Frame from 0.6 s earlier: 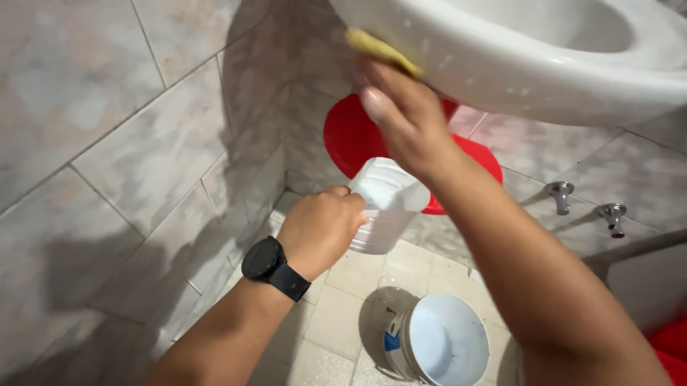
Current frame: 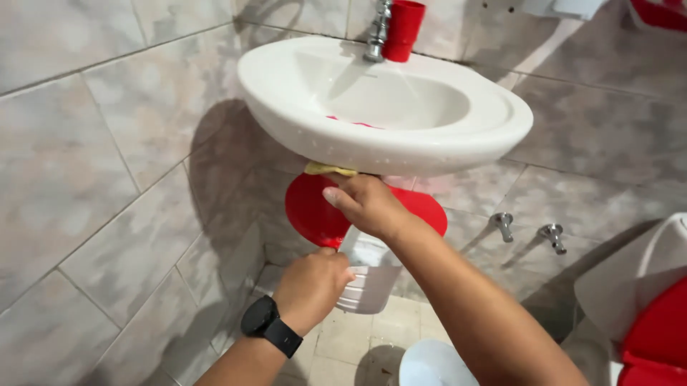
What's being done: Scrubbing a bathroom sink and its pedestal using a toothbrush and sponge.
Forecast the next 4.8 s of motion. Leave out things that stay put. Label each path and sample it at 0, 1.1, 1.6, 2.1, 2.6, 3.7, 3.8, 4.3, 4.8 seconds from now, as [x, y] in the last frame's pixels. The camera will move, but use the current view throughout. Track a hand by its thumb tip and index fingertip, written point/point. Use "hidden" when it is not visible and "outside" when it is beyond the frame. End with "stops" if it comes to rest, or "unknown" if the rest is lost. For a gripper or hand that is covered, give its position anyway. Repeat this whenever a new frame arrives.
yellow sponge: [330, 169] [351, 167] [294, 123] [414, 197] [431, 196] hidden hidden hidden [436, 189]
translucent ribbed plastic container: [368, 270] [347, 268] [318, 266] [345, 283] [368, 286] [383, 303] [383, 307] [396, 282] [394, 279]
left hand: [353, 276]/[341, 276] [331, 279]/[319, 281] [303, 282]/[295, 287] [328, 297]/[318, 299] [352, 302]/[343, 303] [376, 324]/[376, 323] [372, 321]/[370, 320] [383, 300]/[377, 302] [382, 300]/[376, 303]
right hand: [332, 195]/[316, 173] [351, 176]/[345, 168] [293, 152]/[293, 123] [416, 182]/[417, 185] [414, 210]/[423, 204] [379, 320]/[379, 315] [389, 312]/[388, 309] [403, 202]/[399, 201] [430, 206]/[435, 195]

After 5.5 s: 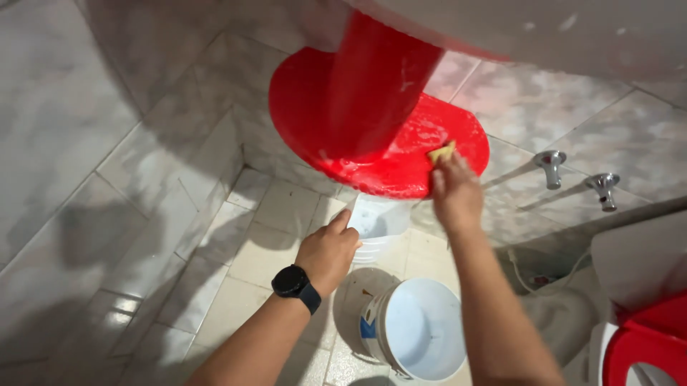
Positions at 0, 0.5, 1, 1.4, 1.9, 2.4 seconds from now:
yellow sponge: [442, 153] [418, 155] [390, 187] [381, 175] [367, 156] [294, 89]
translucent ribbed plastic container: [378, 228] [362, 226] [357, 228] [326, 249] [341, 229] [317, 233]
left hand: [359, 243]/[348, 244] [341, 245]/[331, 246] [337, 247]/[329, 248] [328, 284]/[328, 282] [322, 256]/[315, 257] [292, 253]/[288, 251]
right hand: [437, 170]/[439, 158] [399, 183]/[413, 160] [405, 202]/[396, 196] [330, 269]/[336, 265] [384, 169]/[373, 153] [298, 119]/[284, 97]

